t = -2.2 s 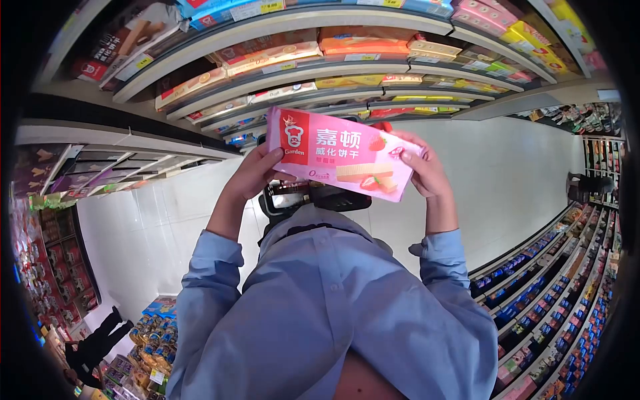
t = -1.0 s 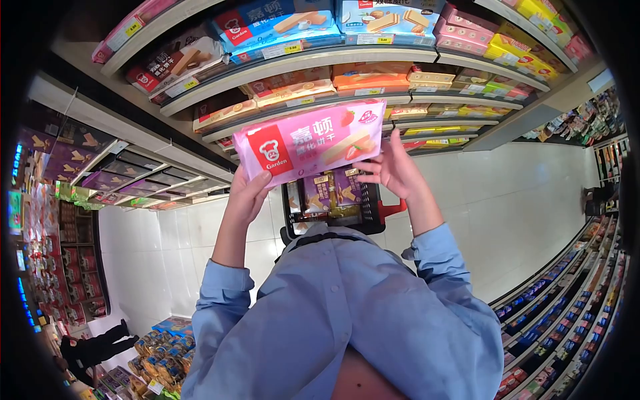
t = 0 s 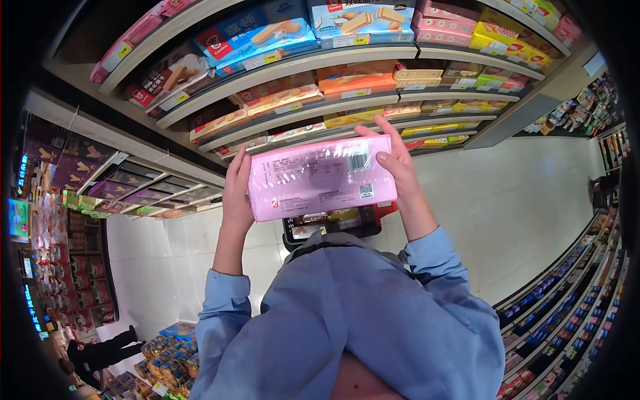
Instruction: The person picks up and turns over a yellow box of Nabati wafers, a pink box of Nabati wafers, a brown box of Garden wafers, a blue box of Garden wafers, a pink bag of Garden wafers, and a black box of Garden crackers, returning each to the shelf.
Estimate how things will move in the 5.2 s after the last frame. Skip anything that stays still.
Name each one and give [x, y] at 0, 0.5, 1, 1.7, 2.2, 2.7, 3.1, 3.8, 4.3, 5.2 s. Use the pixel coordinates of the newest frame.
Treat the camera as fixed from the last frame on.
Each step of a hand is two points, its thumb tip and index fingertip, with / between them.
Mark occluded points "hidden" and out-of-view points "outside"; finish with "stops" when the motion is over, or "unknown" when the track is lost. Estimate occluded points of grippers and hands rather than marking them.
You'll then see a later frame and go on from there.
pink bag of Garden strawberry wafers: [322, 177] [327, 212] [302, 273] [252, 224] [237, 90] outside outside outside hidden hidden
left hand: [260, 177]/[250, 151] [278, 227]/[257, 197] [258, 296]/[228, 256] [227, 264]/[231, 237] [223, 123]/[242, 100] [145, 3]/outside outside outside [178, 27]/[156, 12] [265, 302]/[264, 300]
right hand: [379, 154]/[376, 119] [385, 190]/[373, 168] [347, 260]/[328, 252] [331, 211]/[286, 202] [314, 169]/[297, 116] outside outside outside outside [312, 229]/[314, 220]

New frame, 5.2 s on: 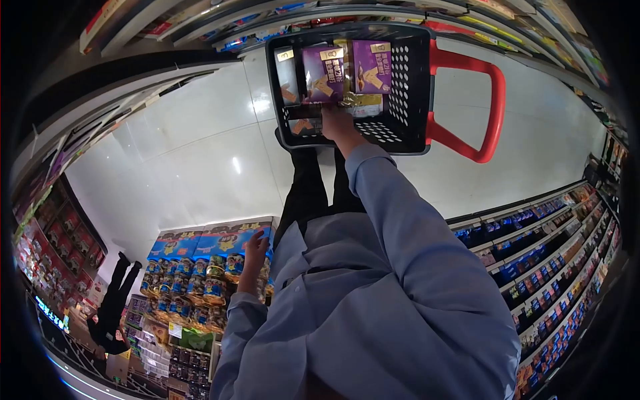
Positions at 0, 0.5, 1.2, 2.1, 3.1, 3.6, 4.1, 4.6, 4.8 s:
black box of Garden crackers: [312, 111] [310, 107] [274, 194] [166, 338] [85, 296] [68, 294] [52, 305] [54, 267] [60, 263]
black shopping basket with red handle: [352, 88] [352, 88] [352, 88] [337, 91] [213, 132] [174, 141] stops
left hand: [266, 239]/[263, 232] [254, 244]/[252, 239] [250, 229]/[231, 174] [171, 357]/[173, 317] [99, 307]/[96, 293] [81, 304]/[78, 294] [61, 307]/[56, 294] [58, 277]/[57, 263] [65, 275]/[63, 262]
right hand: [323, 127]/[326, 112] [317, 118]/[308, 105] [318, 217]/[306, 166] [462, 137]/[469, 115] [225, 166]/[232, 145] [108, 238]/[101, 205] [64, 324]/[49, 302] [61, 277]/[56, 247] [129, 192]/[127, 176]

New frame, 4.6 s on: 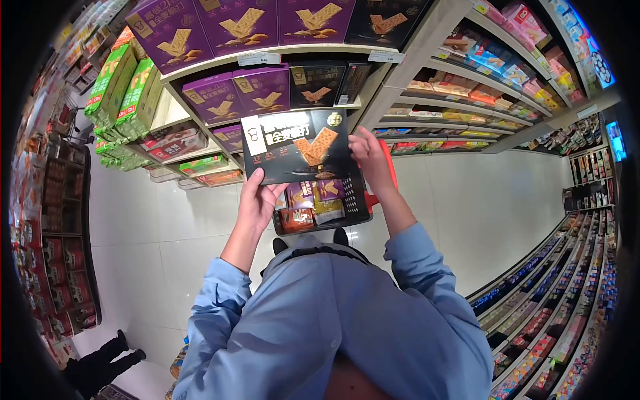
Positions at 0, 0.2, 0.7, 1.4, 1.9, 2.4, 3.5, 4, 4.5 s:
black box of Garden crackers: [296, 146] [293, 157] [319, 187] [282, 200] [293, 186] [280, 193] [300, 190] [314, 175] [324, 167]
black shopping basket with red handle: [320, 198] [321, 191] [317, 194] [314, 197] [307, 198] [305, 205] [326, 204] [344, 231] [344, 231]
left hand: [259, 169]/[270, 158] [263, 182]/[268, 171] [297, 220]/[302, 207] [260, 238]/[265, 221] [263, 219]/[273, 206] [248, 217]/[255, 206] [273, 221]/[281, 208] [277, 201]/[286, 187] [277, 193]/[285, 174]
right hand: [352, 145]/[360, 130] [379, 166]/[396, 151] [384, 171]/[386, 165] [368, 167]/[369, 155] [363, 175]/[369, 167] [357, 172]/[369, 157] [361, 193]/[372, 167] [354, 180]/[352, 158] [370, 172]/[364, 147]

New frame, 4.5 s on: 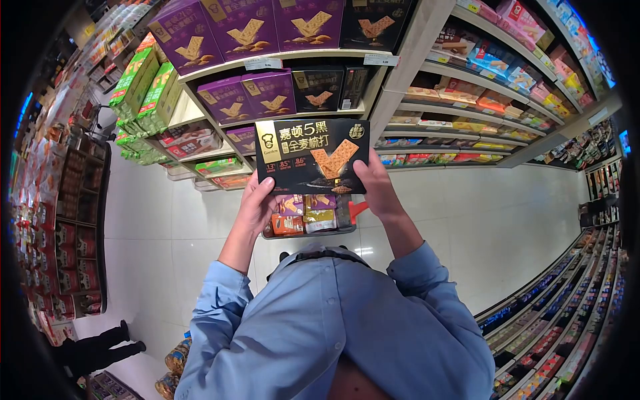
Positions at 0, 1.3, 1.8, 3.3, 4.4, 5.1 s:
black box of Garden crackers: [312, 157] [290, 157] [315, 134] [274, 72] [293, 70] [439, 57]
left hand: [268, 177]/[278, 163] [249, 183]/[260, 170] [261, 163]/[270, 139] [288, 141]/[225, 101] [243, 94]/[271, 68] [396, 58]/[412, 62]
right hand: [355, 162]/[353, 141] [344, 148]/[350, 132] [375, 146]/[379, 110] [314, 210]/[348, 99] [327, 136]/[342, 78] [443, 133]/[478, 84]

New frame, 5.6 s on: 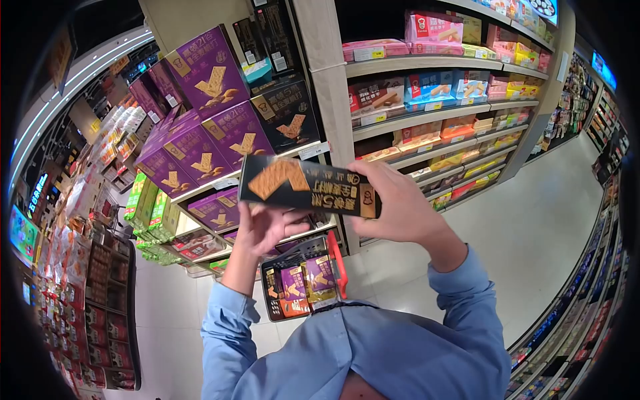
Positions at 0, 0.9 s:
black box of Garden crackers: [310, 187] [255, 62]
left hand: [238, 201]/[292, 184] [253, 136]/[237, 111]
right hand: [357, 219]/[353, 169] [266, 86]/[310, 28]

